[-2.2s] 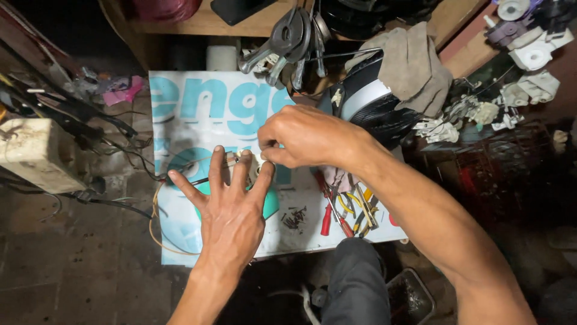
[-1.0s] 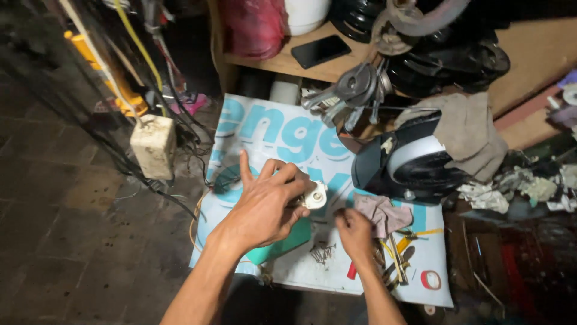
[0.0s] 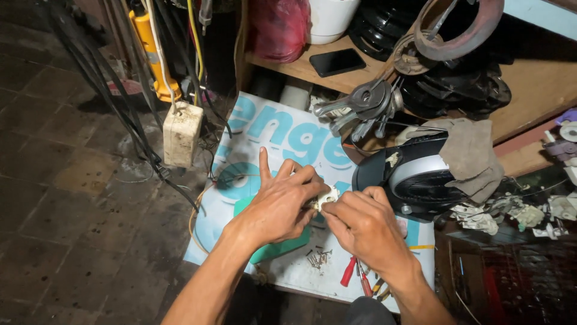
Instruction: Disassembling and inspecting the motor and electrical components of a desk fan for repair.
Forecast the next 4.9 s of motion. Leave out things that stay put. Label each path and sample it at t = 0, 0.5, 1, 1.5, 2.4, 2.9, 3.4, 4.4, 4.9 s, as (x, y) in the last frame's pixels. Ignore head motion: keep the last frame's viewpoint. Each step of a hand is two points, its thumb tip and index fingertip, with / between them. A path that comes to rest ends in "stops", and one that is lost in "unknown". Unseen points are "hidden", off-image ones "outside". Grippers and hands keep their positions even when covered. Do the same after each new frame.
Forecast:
green desk fan with exposed motor: (283, 222) (285, 222) (288, 224) (299, 220) (292, 224) (287, 227) stops
large red-handled screwdriver: hidden hidden hidden hidden (352, 229) (386, 183) (360, 177) (349, 179) (347, 179)
left hand: (306, 212)/(320, 192) (312, 213)/(308, 206) (309, 212)/(305, 207) (315, 215)/(318, 197) (316, 216)/(324, 190) (314, 217)/(321, 192) (318, 217)/(316, 202) (318, 218)/(312, 205) (325, 221)/(317, 199)
right hand: (327, 216)/(324, 210) (325, 207)/(335, 216) (318, 204)/(326, 204) (326, 220)/(335, 200) (354, 253)/(355, 256) (355, 206)/(358, 191) (340, 194)/(340, 189) (319, 204)/(329, 199) (323, 200)/(329, 199)

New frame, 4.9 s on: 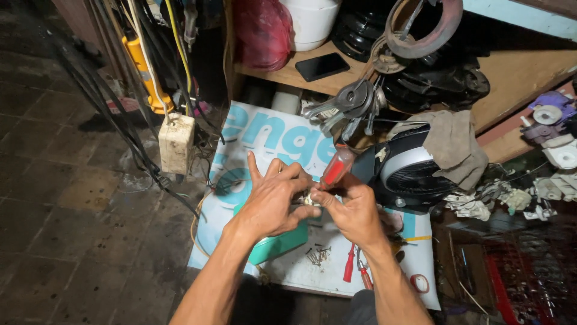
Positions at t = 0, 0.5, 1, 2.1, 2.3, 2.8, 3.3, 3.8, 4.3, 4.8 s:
large red-handled screwdriver: (334, 173) (344, 170) (338, 175) (372, 163) (365, 157) (356, 152) (348, 148) (337, 142) stops
left hand: (316, 214)/(308, 194) (319, 202)/(319, 183) (311, 208)/(318, 179) (316, 213)/(318, 183) stops
right hand: (312, 194)/(318, 192) (330, 190)/(366, 131) (334, 181)/(340, 148) (357, 171)/(412, 125) (350, 162)/(400, 115) (343, 160)/(383, 113) (326, 171)/(334, 144) (318, 171)/(320, 163) (318, 174)/(324, 170) (315, 171)/(322, 168)

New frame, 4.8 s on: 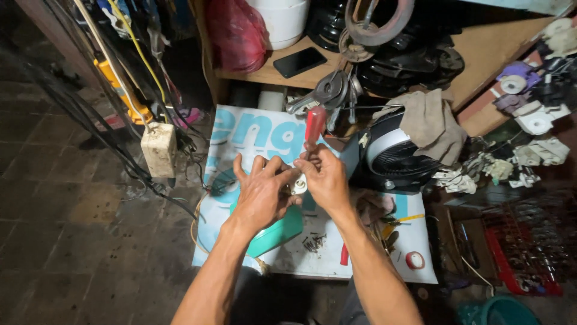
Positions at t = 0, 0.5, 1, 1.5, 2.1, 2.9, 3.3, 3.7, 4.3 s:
green desk fan with exposed motor: (270, 209) (277, 210) (276, 210) (271, 207) (268, 206) (269, 201) (272, 200) (270, 197) (266, 199)
large red-handled screwdriver: (313, 134) (310, 135) (326, 135) (307, 129) (287, 124) (295, 128) (280, 114) (272, 105) (285, 116)
left hand: (300, 201)/(298, 175) (311, 154)/(312, 151) (317, 170)/(313, 159) (302, 196)/(299, 167) (305, 193)/(298, 167) (309, 193)/(298, 166) (308, 190)/(301, 163) (307, 185)/(300, 161) (306, 196)/(292, 157)
right hand: (294, 160)/(301, 157) (309, 164)/(305, 161) (319, 136)/(316, 105) (306, 137)/(307, 104) (300, 130)/(308, 102) (325, 99)/(316, 103) (326, 101)/(326, 106) (320, 96)/(323, 100) (319, 118)/(327, 99)

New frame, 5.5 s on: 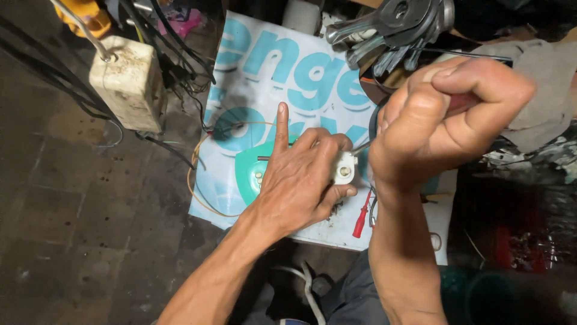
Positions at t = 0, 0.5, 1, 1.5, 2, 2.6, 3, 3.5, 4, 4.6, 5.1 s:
green desk fan with exposed motor: (290, 173) (288, 194) (297, 191) (297, 191) (297, 191) (297, 191) (297, 191) (297, 191) (297, 191) (297, 191) (284, 182)
large red-handled screwdriver: (428, 116) (506, 142) (373, 202) (363, 198) stops
pink rag: (395, 179) (395, 179) (395, 179) (399, 177) (358, 288) (329, 285) (362, 225) (400, 190) stops
fan power plug with tan cord: (270, 238) (270, 238) (270, 238) (270, 238) (270, 238) (270, 238) (270, 238) (270, 238) (270, 238) (237, 243) (201, 249)
left hand: (361, 193)/(346, 143) (350, 211)/(341, 164) (257, 300)/(264, 252) (208, 286)/(274, 246) (288, 283)/(352, 260) (299, 287)/(334, 293) (285, 304)/(303, 295) (300, 297)/(322, 279) outside/(304, 317) (266, 235)/(269, 230) (212, 248)/(195, 233)
right hand: (436, 84)/(458, 76) (500, 103)/outside (370, 205)/(365, 188) (403, 185)/(405, 180) outside (335, 300)/(337, 289) (366, 236)/(369, 220) outside/(297, 297) (324, 324)/(320, 306) (313, 301)/(308, 294) (275, 196)/(313, 174)

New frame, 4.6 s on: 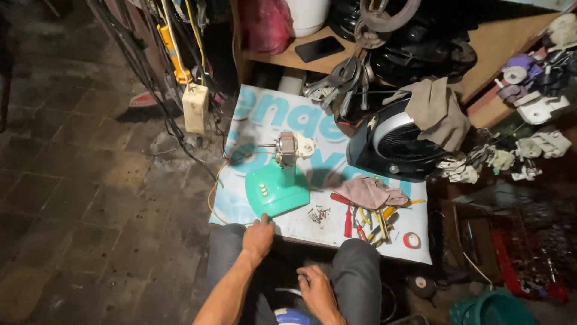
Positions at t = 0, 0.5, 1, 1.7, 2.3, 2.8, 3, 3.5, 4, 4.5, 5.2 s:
green desk fan with exposed motor: (282, 174) (272, 169) (277, 160) (291, 145) (289, 150) (289, 150) (289, 150) (289, 150) (293, 143) stops
fan power plug with tan cord: (242, 221) (217, 217) (214, 214) (213, 214) (212, 248) (225, 224) (229, 219) (265, 194) hidden hidden hidden
left hand: (264, 233)/(267, 229) (224, 218)/(214, 205) (222, 214)/(214, 207) (222, 215)/(213, 207) (223, 246)/(218, 236) (229, 227)/(229, 216) (233, 227)/(230, 213) (277, 224)/(263, 199) (294, 140)/(309, 145) (303, 142)/(300, 147) (303, 143)/(303, 147)
right hand: (302, 279)/(298, 275) (269, 190)/(295, 174) (274, 155)/(284, 149) (287, 149)/(294, 146) (312, 258)/(308, 251) (335, 233)/(340, 229) (337, 238)/(338, 237) (339, 247)/(341, 246) (341, 256)/(339, 258) (340, 255)/(340, 257) (341, 251)/(341, 250)

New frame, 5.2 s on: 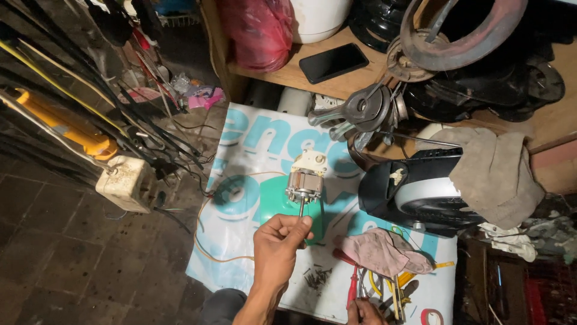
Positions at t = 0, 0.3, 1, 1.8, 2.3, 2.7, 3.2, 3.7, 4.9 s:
left hand: (307, 223)/(307, 227) (292, 220)/(312, 226) (300, 221)/(311, 229) (311, 222)/(308, 227) (306, 222)/(317, 221) (298, 219)/(314, 226) (307, 223)/(303, 225) (308, 220)/(301, 227) (305, 195)/(296, 179)
right hand: (354, 307)/(354, 305) (354, 305)/(354, 304) (361, 302)/(360, 300) (366, 299)/(366, 297) (365, 300)/(365, 301) (358, 303)/(361, 301) (355, 306)/(357, 303) stops

